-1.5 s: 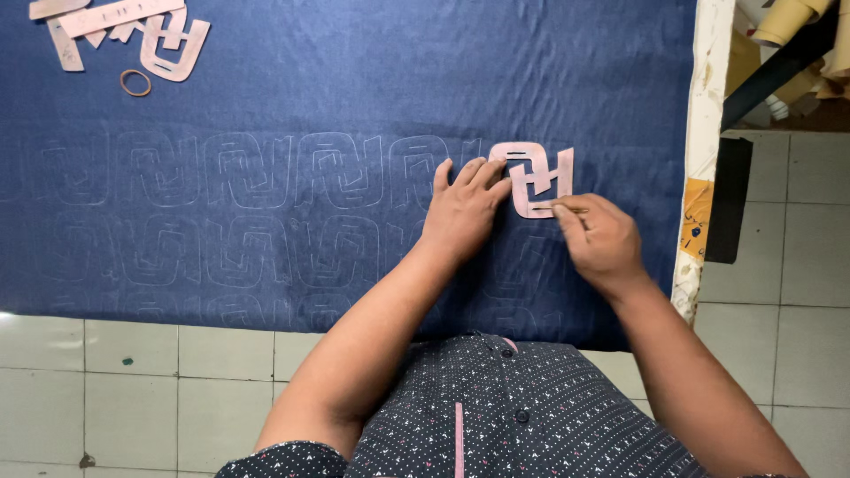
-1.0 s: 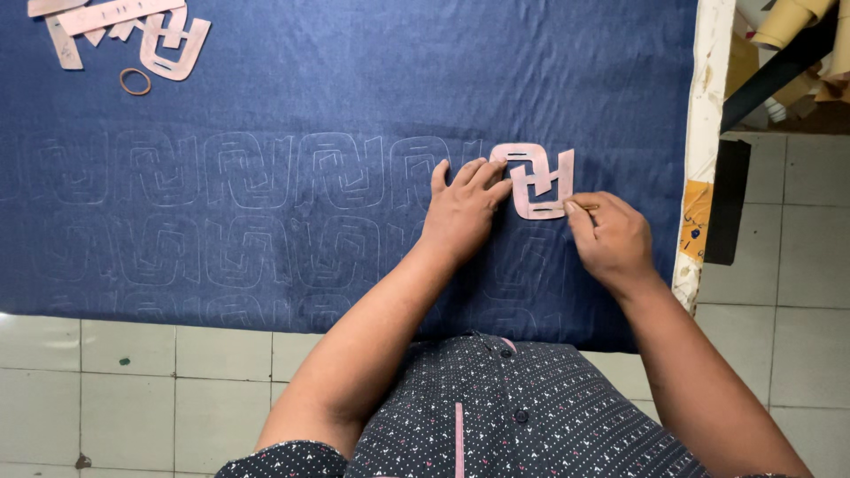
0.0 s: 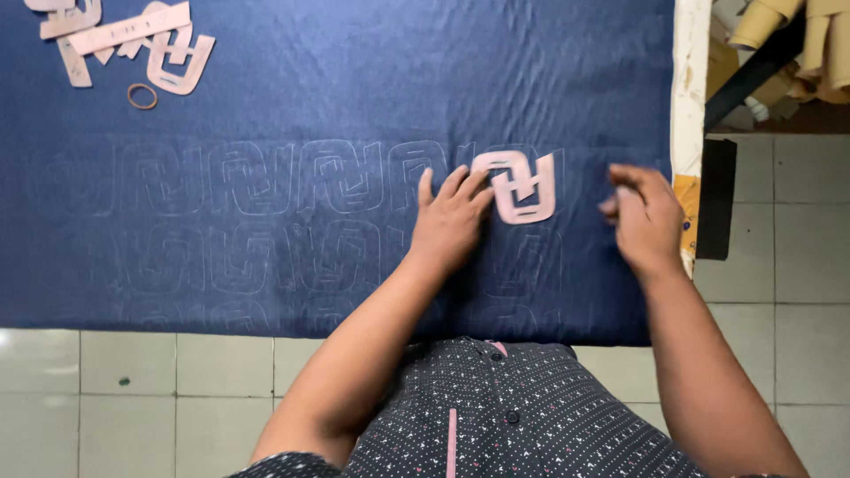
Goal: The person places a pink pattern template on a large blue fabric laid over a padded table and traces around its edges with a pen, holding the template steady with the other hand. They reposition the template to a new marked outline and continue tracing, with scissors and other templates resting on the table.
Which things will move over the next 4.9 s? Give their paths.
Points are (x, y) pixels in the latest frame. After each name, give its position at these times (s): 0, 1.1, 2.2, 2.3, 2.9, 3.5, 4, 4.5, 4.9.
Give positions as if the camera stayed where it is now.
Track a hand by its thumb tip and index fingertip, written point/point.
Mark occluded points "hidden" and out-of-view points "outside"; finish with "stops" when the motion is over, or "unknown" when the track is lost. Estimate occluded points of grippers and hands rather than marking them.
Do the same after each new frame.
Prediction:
pink pattern template: (519, 185) (422, 254) (446, 245) (404, 237) (86, 211) outside stops
thin yellow pen: hidden (654, 325) hidden hidden hidden (108, 108) (361, 314) (372, 327) (384, 326)
large blue fabric: (345, 166) (337, 177) (299, 108) (299, 108) (299, 108) (299, 108) (239, 131) (221, 143) (219, 150)
left hand: (477, 211)/(491, 187) (392, 290)/(400, 257) (258, 374)/(252, 359) (235, 379)/(232, 365) (172, 364)/(170, 353) (11, 295)/(41, 288) (17, 295)/(46, 299) (12, 298)/(27, 315) (30, 313)/(45, 325)
right hand: (624, 189)/(610, 176) (622, 322)/(630, 325) (484, 211)/(500, 205) (459, 201)/(463, 205) (179, 181)/(179, 176) (89, 120)/(113, 108) (346, 280)/(370, 306) (359, 302)/(361, 322) (369, 302)/(369, 317)

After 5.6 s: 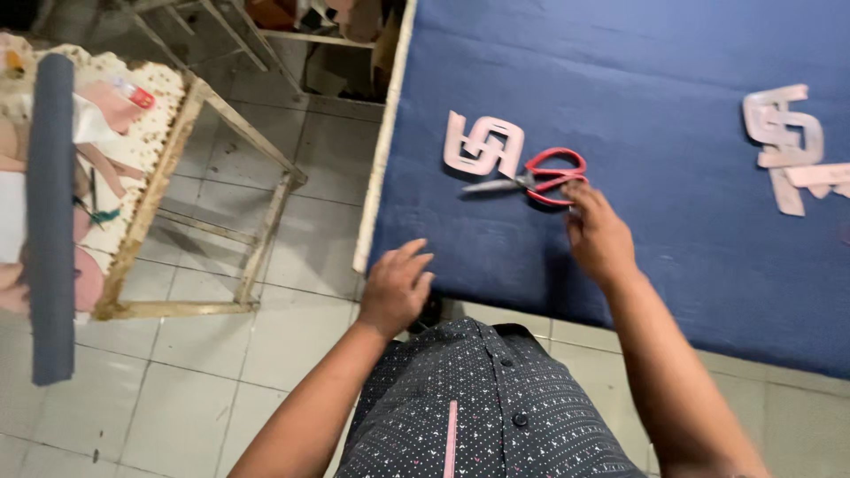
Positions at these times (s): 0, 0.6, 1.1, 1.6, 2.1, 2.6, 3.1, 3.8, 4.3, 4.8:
pink pattern template: (483, 145) (483, 145) (442, 152) (444, 166) (407, 134) (448, 176) (437, 164) (434, 171) stops
thin yellow pen: hidden hidden (509, 186) (504, 171) (498, 154) (520, 177) (514, 210) hidden hidden hidden
red-handled scissors: (531, 179) (679, 161) (649, 119) stops
left hand: (427, 276)/(426, 257) (419, 255)/(421, 247) (414, 211)/(418, 180) (419, 219)/(423, 209) (452, 190)/(449, 163) (404, 191)/(412, 176) (412, 209)/(414, 183) (415, 215)/(418, 191) stops
right hand: (569, 216)/(568, 191) (697, 198)/(720, 188) (503, 193)/(503, 167) (493, 200)/(505, 166) (480, 158)/(474, 156) (498, 187)/(499, 187) (514, 208)/(500, 190) (497, 214)/(496, 180) stops

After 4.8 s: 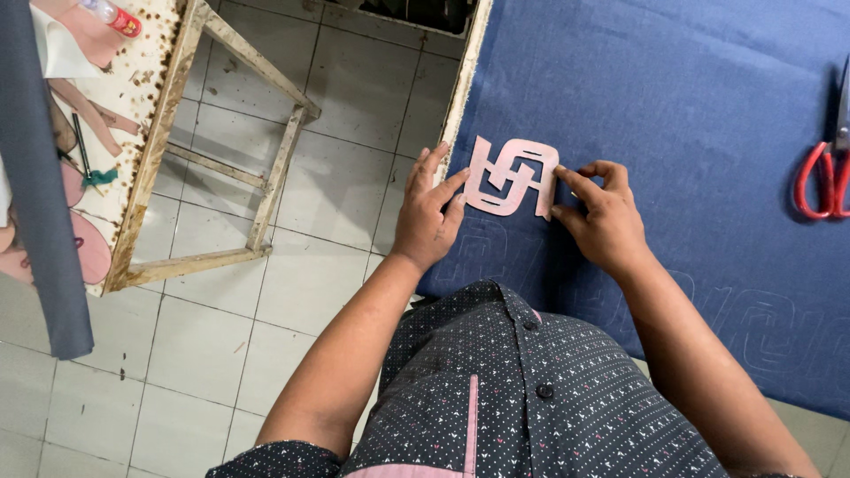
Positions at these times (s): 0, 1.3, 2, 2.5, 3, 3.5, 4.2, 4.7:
pink pattern template: (511, 177) (512, 177) (491, 163) (516, 179) (515, 177) (508, 178) (519, 181) (518, 181)
thin yellow pen: hidden hidden hidden (493, 134) (510, 141) (501, 169) (537, 168) (540, 165)
left hand: (460, 199)/(469, 174) (464, 199)/(471, 173) (497, 218)/(479, 191) (493, 213)/(477, 178) (486, 194)/(495, 179) (484, 198)/(487, 160) (476, 198)/(502, 180) (478, 199)/(500, 181)
right hand: (557, 213)/(560, 169) (556, 215)/(560, 171) (483, 170)/(484, 175) (495, 134)/(497, 135) (514, 141)/(515, 138) (513, 173)/(512, 168) (542, 173)/(543, 168) (545, 169)/(548, 164)

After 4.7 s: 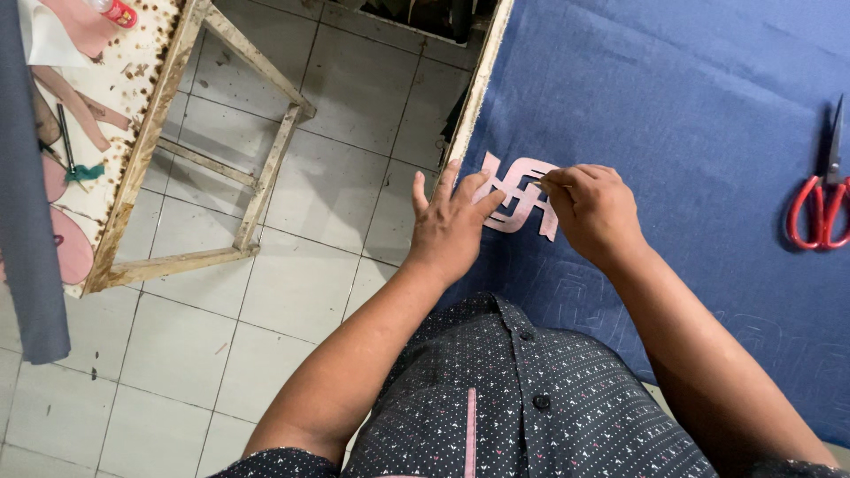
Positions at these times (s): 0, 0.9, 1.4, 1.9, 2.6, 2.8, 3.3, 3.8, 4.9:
thin yellow pen: (542, 181) (541, 205) (510, 209) (479, 214) (509, 190) (507, 190) (517, 174) (527, 159) (560, 244)
left hand: (478, 211)/(501, 195) (475, 211)/(501, 195) (482, 215)/(486, 201) (484, 218)/(484, 197) (489, 217)/(488, 173) (490, 216)/(491, 173) (483, 215)/(508, 194) (502, 223)/(517, 195) (506, 227)/(535, 206)
right hand: (547, 186)/(550, 180) (555, 212)/(553, 207) (524, 242)/(527, 236) (489, 218)/(487, 212) (515, 190)/(521, 185) (516, 187)/(520, 182) (527, 169)/(528, 165) (539, 165)/(536, 162) (570, 252)/(572, 247)

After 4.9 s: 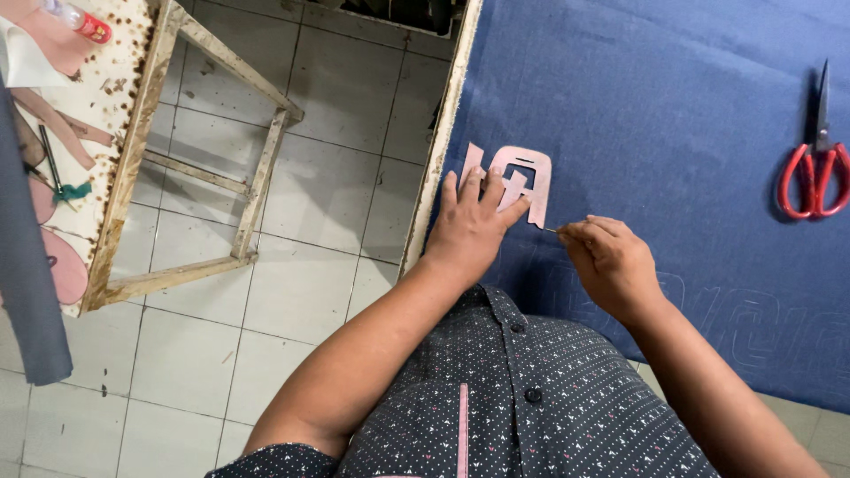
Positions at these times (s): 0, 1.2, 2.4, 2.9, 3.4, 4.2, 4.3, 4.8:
thin yellow pen: (552, 231) (542, 192) (513, 196) (513, 192) (498, 198) (527, 174) (531, 171) (542, 162)
left hand: (497, 217)/(526, 194) (479, 211)/(504, 186) (476, 211)/(494, 173) (476, 208)/(495, 171) (478, 212)/(495, 171) (469, 209)/(498, 183) (478, 205)/(500, 180) (476, 208)/(495, 188)
right hand: (563, 238)/(565, 233) (555, 190)/(557, 185) (519, 204)/(519, 197) (522, 205)/(519, 197) (508, 210)/(506, 201) (518, 210)/(521, 205) (539, 180)/(543, 175) (559, 154)/(563, 152)

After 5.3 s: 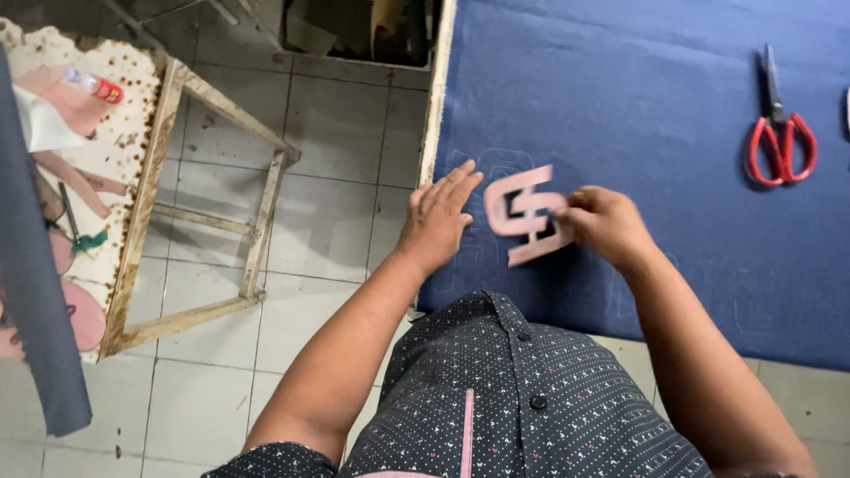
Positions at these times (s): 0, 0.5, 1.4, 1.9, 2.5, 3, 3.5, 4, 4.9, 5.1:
pink pattern template: (529, 214) (570, 192) (559, 191) stops
thin yellow pen: (578, 194) hidden hidden hidden hidden hidden hidden (621, 182) (540, 153) (542, 153)
left hand: (466, 219)/(476, 176) (525, 223)/(520, 187) (518, 221)/(518, 185) (519, 222)/(519, 186) (520, 223)/(520, 186) (520, 223)/(519, 186) (519, 221)/(519, 185) (528, 228)/(525, 193) (545, 216)/(530, 194) (542, 210)/(534, 197)
right hand: (564, 209)/(565, 208) (609, 215)/(625, 192) (600, 231)/(602, 194) (602, 234)/(603, 196) (601, 234)/(603, 196) (599, 235)/(603, 197) (599, 236)/(600, 197) (617, 192)/(610, 181) (549, 148)/(546, 148) (551, 152)/(549, 151)

